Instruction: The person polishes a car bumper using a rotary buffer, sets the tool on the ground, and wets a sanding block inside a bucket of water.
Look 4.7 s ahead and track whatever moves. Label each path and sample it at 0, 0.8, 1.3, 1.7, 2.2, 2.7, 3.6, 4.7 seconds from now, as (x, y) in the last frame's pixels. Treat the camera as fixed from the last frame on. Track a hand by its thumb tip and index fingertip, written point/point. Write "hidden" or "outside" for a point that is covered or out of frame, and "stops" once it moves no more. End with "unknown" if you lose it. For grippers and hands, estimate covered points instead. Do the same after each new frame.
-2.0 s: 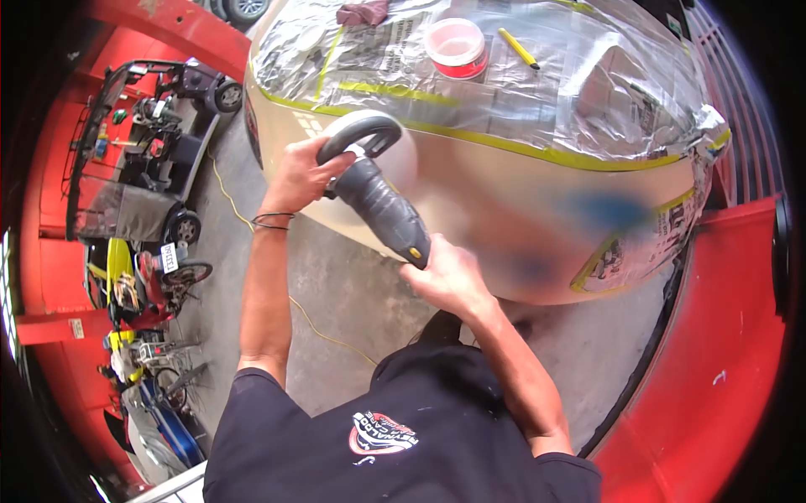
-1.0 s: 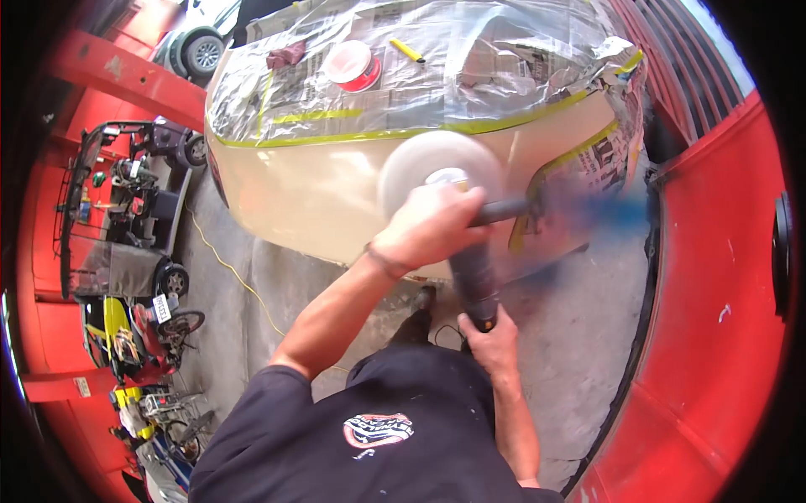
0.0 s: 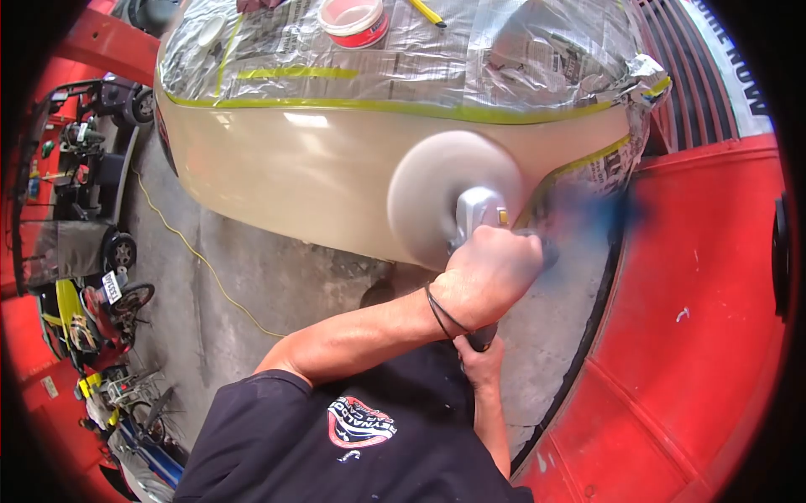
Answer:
rotary buffer with white pad: (474, 229) (500, 203) (478, 229) (486, 218) (506, 224) (449, 188) (395, 154) (421, 185)
left hand: (523, 268)/(516, 256) (551, 238)/(545, 232) (526, 277)/(521, 265) (545, 293)/(549, 266) (555, 280)/(559, 263) (494, 232)/(499, 205) (404, 189)/(409, 164) (421, 229)/(428, 209)
right hand: (457, 334)/(463, 326) (473, 309)/(479, 300) (457, 326)/(467, 314) (441, 314)/(448, 306) (450, 308)/(453, 306) (440, 291)/(447, 273) (395, 263)/(407, 248) (408, 283)/(424, 272)

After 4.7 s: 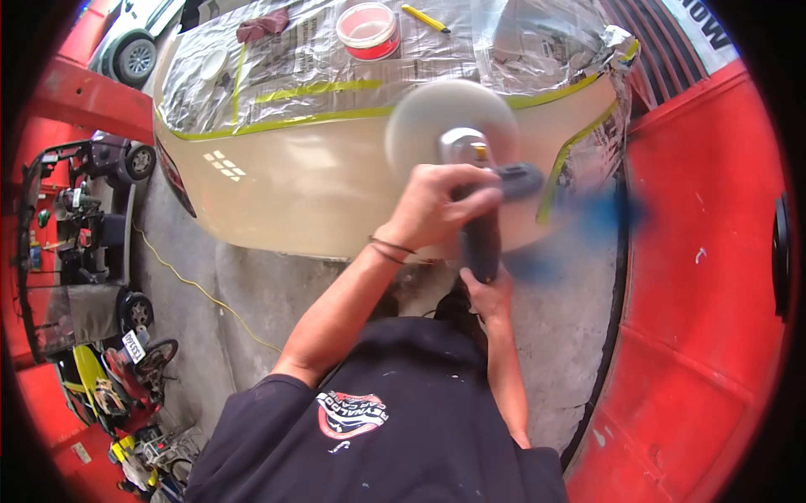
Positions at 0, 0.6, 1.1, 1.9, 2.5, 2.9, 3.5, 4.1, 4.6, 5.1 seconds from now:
rotary buffer with white pad: (470, 169) (513, 177) (390, 175) (309, 189) (495, 221) (356, 167) (269, 215) (484, 227) (434, 247) (283, 248)
left hand: (493, 196)/(493, 180) (556, 218)/(552, 200) (420, 195)/(418, 184) (288, 208)/(291, 194) (537, 261)/(532, 258) (324, 152)/(344, 171) (230, 220)/(245, 227) (507, 256)/(500, 257) (445, 282)/(437, 281) (262, 274)/(268, 275)
right hand: (466, 267)/(477, 255) (489, 280)/(495, 275) (398, 285)/(406, 284) (351, 276)/(370, 265) (447, 292)/(451, 293) (354, 259)/(365, 255) (291, 288)/(311, 274) (437, 298)/(440, 302) (386, 303)/(391, 302) (299, 306)/(313, 296)

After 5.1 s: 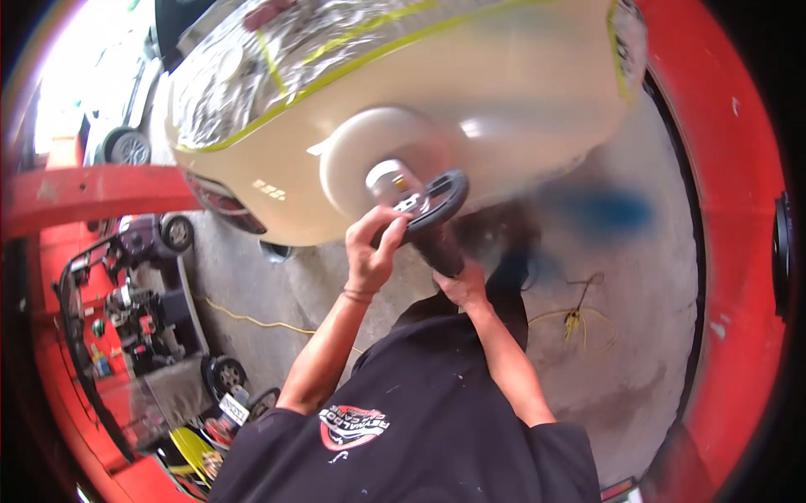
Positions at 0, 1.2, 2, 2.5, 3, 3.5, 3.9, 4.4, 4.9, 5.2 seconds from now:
rotary buffer with white pad: (403, 196) (622, 184) (630, 181) (622, 175) (596, 201) (614, 192) (618, 175) (539, 192) (631, 161) (618, 109)
left hand: (401, 221)/(407, 221) (663, 202)/(658, 202) (671, 197)/(663, 194) (647, 189)/(645, 187) (628, 221)/(625, 214) (646, 212)/(641, 206) (658, 202)/(653, 198) (584, 230)/(583, 225) (669, 184)/(665, 177) (659, 125)/(658, 107)
right hand: (437, 267)/(447, 252) (587, 244)/(586, 245) (622, 250)/(617, 250) (621, 219)/(615, 223) (592, 262)/(587, 262) (599, 252)/(594, 254) (582, 240)/(580, 240) (479, 265)/(482, 267) (574, 228)/(574, 239) (590, 198)/(590, 198)

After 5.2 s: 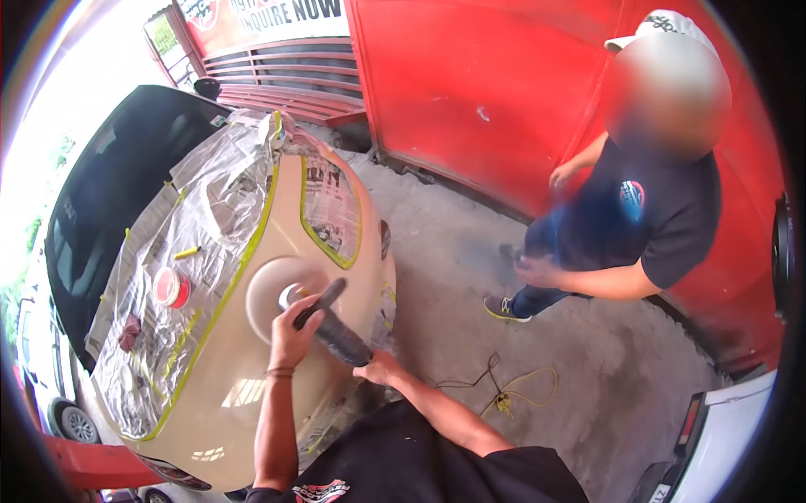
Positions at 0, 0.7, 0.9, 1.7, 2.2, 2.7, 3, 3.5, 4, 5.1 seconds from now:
rotary buffer with white pad: (312, 314) (318, 314) (335, 305) (239, 495) outside outside outside stops
left hand: (321, 315)/(316, 301) (337, 315)/(326, 299) (363, 308)/(356, 292) outside/(234, 501) outside outside outside stops
right hand: (355, 372)/(361, 368) (375, 359)/(376, 344) (378, 365)/(383, 353) outside/(297, 493) outside/(219, 494) (179, 484)/(165, 463) (163, 477)/(149, 454) (163, 481)/(150, 457) (161, 469)/(146, 444) (176, 480)/(161, 457)

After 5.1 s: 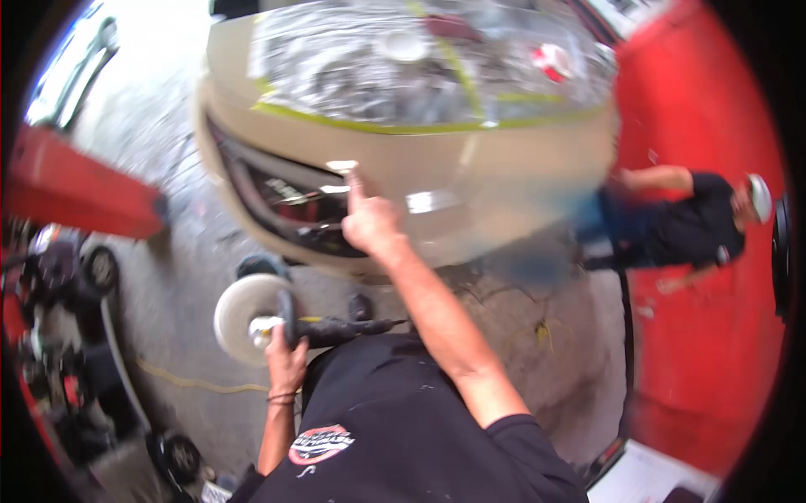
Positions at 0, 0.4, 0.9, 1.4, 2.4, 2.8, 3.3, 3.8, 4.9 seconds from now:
rotary buffer with white pad: (282, 327) (320, 333) (452, 348) (552, 318) (577, 276) (600, 258) (603, 235) (609, 209) (557, 237)
left hand: (303, 338)/(291, 328) (335, 342)/(325, 336) (459, 350)/(448, 348) (555, 321)/(549, 316) (590, 279)/(584, 277) (618, 260)/(615, 258) (625, 245)/(623, 238) (632, 220)/(630, 213) (586, 243)/(579, 239)
right hand: (360, 217)/(360, 169) (423, 271)/(421, 272) (557, 355)/(551, 361) (702, 401)/(705, 381) (593, 286)/(584, 268) (605, 278)/(594, 263) (601, 271)/(595, 255) (604, 254)/(598, 247) (580, 253)/(578, 241)

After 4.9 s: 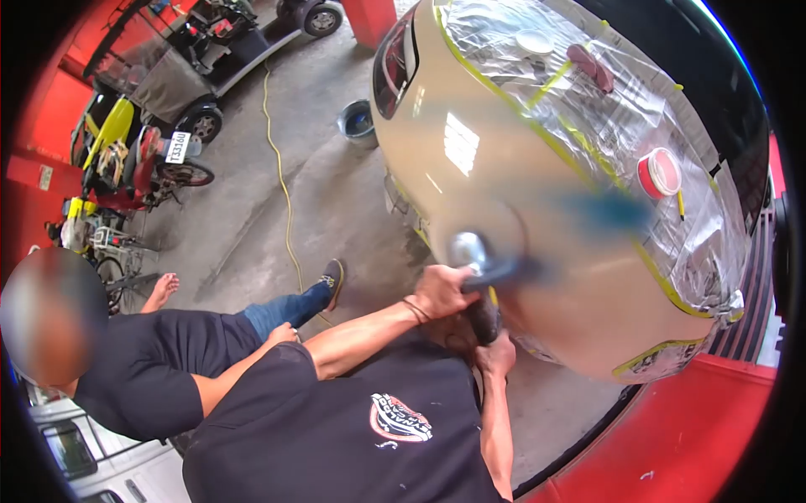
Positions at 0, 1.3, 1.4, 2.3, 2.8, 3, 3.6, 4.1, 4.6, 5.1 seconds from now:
rotary buffer with white pad: (475, 267) (532, 191) (494, 157) (539, 254) (440, 132) (493, 171) (617, 366) (546, 277) (516, 306) (584, 381)
left hand: (476, 291)/(476, 276) (532, 220)/(533, 212) (501, 181)/(497, 167) (535, 295)/(534, 289) (450, 136)/(438, 128) (506, 188)/(493, 175) (613, 410)/(617, 404) (540, 318)/(569, 308) (514, 349)/(541, 337) (577, 425)/(581, 418)
right hand: (479, 340)/(494, 334) (466, 264)/(480, 267) (451, 237)/(467, 242) (476, 313)/(477, 320) (428, 220)/(444, 217) (460, 257)/(479, 256) (550, 385)/(549, 387) (487, 328)/(503, 325) (469, 356)/(483, 353) (513, 384)/(517, 382)

